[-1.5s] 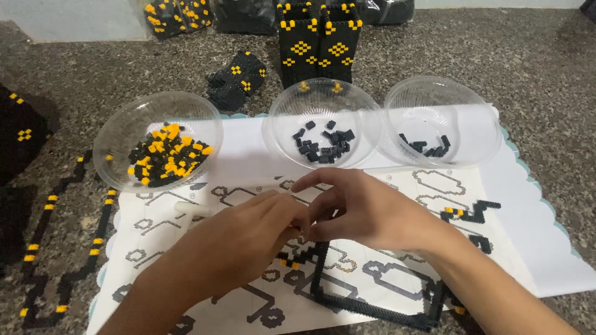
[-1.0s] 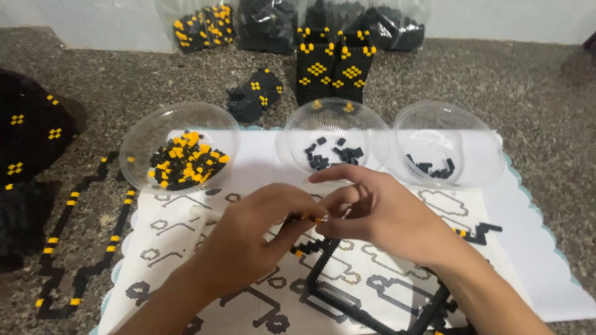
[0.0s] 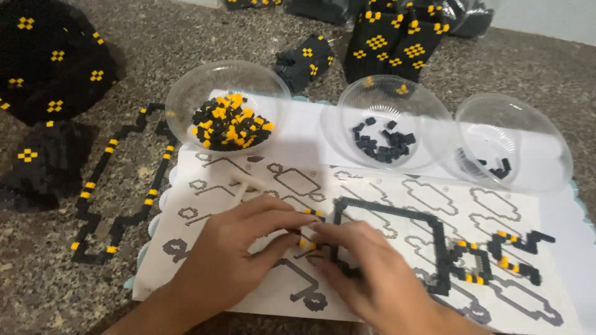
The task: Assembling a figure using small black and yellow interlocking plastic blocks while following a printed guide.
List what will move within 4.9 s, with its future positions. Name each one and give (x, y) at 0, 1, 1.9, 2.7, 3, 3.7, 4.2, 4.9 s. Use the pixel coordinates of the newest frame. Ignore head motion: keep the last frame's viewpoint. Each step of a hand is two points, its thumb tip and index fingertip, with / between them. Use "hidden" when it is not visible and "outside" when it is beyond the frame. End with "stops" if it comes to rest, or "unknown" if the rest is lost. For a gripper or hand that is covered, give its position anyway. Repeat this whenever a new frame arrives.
black rectangular block frame with two end loops: (391, 244) (390, 234) (394, 237) (396, 239) (398, 241) (398, 239) (403, 240) (395, 239)
left hand: (295, 234)/(315, 221) (313, 246)/(315, 233) (313, 246)/(310, 239) (311, 243)/(311, 239) (308, 240)/(310, 238) (308, 229)/(311, 237) (316, 233)/(313, 239) (306, 241)/(312, 229)
right hand: (319, 264)/(317, 229) (333, 259)/(332, 214) (333, 263)/(334, 215) (327, 257)/(324, 197) (326, 257)/(327, 197) stops

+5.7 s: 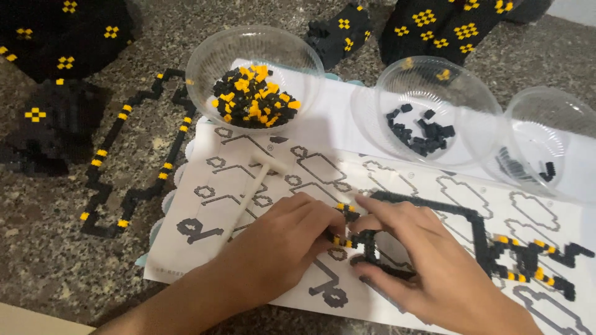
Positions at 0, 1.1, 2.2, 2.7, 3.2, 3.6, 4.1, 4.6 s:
black rectangular block frame with two end loops: (424, 240) (439, 267) (452, 254) (472, 261) stops
small white plastic mallet: (248, 198) (248, 198) (320, 192) (347, 162) (336, 150) stops
left hand: (330, 239)/(335, 234) (322, 219)/(332, 198) (333, 229)/(326, 216) (363, 198)/(342, 196) (372, 193)/(332, 190) (376, 193)/(351, 194) (374, 194)/(328, 192) (376, 195)/(331, 192)
right hand: (357, 271)/(356, 197) (409, 221)/(386, 209) (353, 285)/(362, 200) (397, 215)/(382, 208) (398, 210)/(381, 208) (397, 210)/(381, 213) (398, 210)/(382, 211) (399, 213)/(378, 206)

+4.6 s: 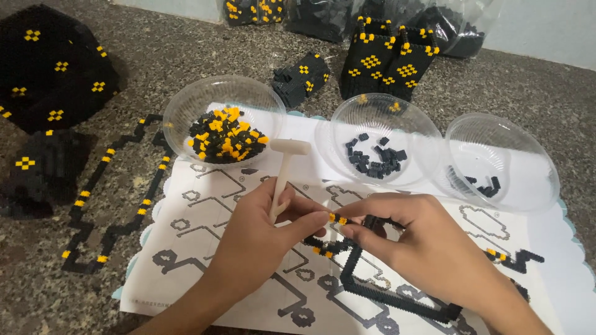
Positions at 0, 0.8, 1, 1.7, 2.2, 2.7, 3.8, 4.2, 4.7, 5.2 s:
black rectangular block frame with two end loops: (405, 268) (410, 246) (412, 240) (393, 251) (395, 254) (396, 251) (419, 247) (422, 246) (367, 273) (389, 260)
small white plastic mallet: (281, 180) (296, 181) (290, 208) (307, 247) (306, 247) (272, 202) (290, 211) (283, 221) (268, 231) (285, 243)
left hand: (325, 215)/(285, 215) (329, 221)/(292, 222) (313, 250)/(305, 205) (296, 267)/(280, 268) (297, 267)/(281, 268) (313, 240)/(283, 235) (340, 259)/(300, 239) (329, 251)/(310, 237) (257, 259)/(284, 243) (300, 273)/(265, 286)
right hand: (347, 230)/(331, 226) (358, 234)/(345, 222) (348, 249)/(347, 229) (335, 277)/(325, 252) (335, 279)/(324, 257) (341, 274)/(347, 271) (351, 266)/(383, 235) (351, 274)/(370, 259) (342, 331)/(326, 305) outside/(326, 322)

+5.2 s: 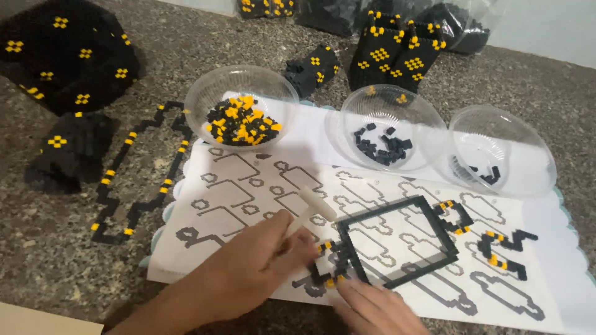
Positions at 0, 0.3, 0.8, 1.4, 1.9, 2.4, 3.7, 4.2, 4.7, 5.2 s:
black rectangular block frame with two end loops: (396, 242) (397, 241) (396, 238) (399, 242) (397, 240) (387, 234) (332, 222) (332, 222) (334, 223) (295, 224)
small white plastic mallet: (303, 218) (311, 235) (308, 239) (323, 238) (325, 254) (366, 254) (402, 210) (260, 186) (225, 189) (225, 189)
left hand: (316, 245)/(284, 258) (300, 243)/(281, 251) (300, 247)/(280, 248) (313, 249)/(294, 248) (315, 272)/(298, 264) (374, 283)/(354, 241) (404, 225)/(392, 207) (266, 196)/(261, 188) (238, 211)/(234, 184) (233, 296)/(256, 251)
right hand: (348, 320)/(335, 299) (316, 324)/(322, 276) (309, 330)/(320, 274) outside/(333, 290) outside/(336, 293) (493, 269)/(487, 229) (456, 279)/(442, 256) (461, 274)/(446, 251) (370, 279)/(349, 257) (352, 195)/(326, 176)

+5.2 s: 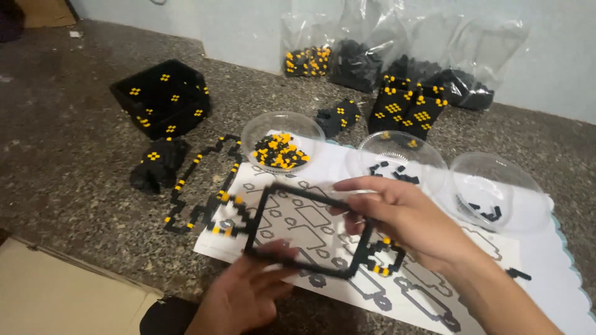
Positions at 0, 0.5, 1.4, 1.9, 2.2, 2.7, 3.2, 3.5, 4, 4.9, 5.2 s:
black rectangular block frame with two end loops: (309, 231) (105, 230) (65, 180) (86, 179) (102, 178) (130, 177) hidden hidden hidden hidden hidden
long black and yellow block outline: (203, 183) (203, 183) (203, 183) (203, 183) (203, 183) (210, 174) (205, 176) (202, 175) (230, 206) (279, 261) (265, 227)
left hand: (257, 273)/(277, 246) (97, 260)/(123, 252) (43, 200)/(48, 193) unknown
right hand: (349, 202)/(333, 191) (365, 204)/(345, 196) (471, 257)/(454, 248) (491, 254)/(474, 250) (497, 260)/(481, 254) (481, 271)/(470, 262) (483, 276)/(472, 265) (482, 276)/(472, 264) (447, 269)/(441, 256) (394, 263)/(389, 225) (412, 279)/(408, 235)

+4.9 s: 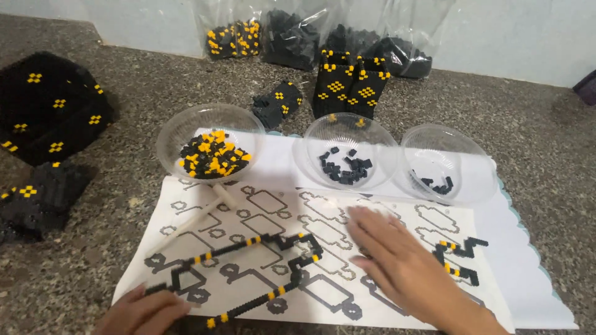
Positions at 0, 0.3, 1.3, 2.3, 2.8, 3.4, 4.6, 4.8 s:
small white plastic mallet: (196, 218) (196, 218) (184, 201) (150, 203) stops
long black and yellow block outline: (233, 277) (208, 245) (192, 265) (189, 243) (168, 252) stops
small U-shaped black and yellow block piece: (457, 260) (457, 260) (456, 257) (403, 258) (335, 241) (298, 183) (300, 192) (301, 193)
left hand: (176, 325)/(188, 298) (146, 285)/(164, 254) (158, 214)/(170, 195) (245, 269)/(245, 219) (333, 261)/(337, 215) (287, 177)/(291, 162) (293, 185)/(297, 175) (292, 186)/(297, 175)
right hand: (354, 265)/(343, 223) (374, 276)/(364, 229) (488, 255)/(480, 234) (431, 249)/(421, 225) (365, 228)/(358, 211) (370, 232)/(360, 224) (370, 237)/(360, 231) (370, 238)/(359, 232)

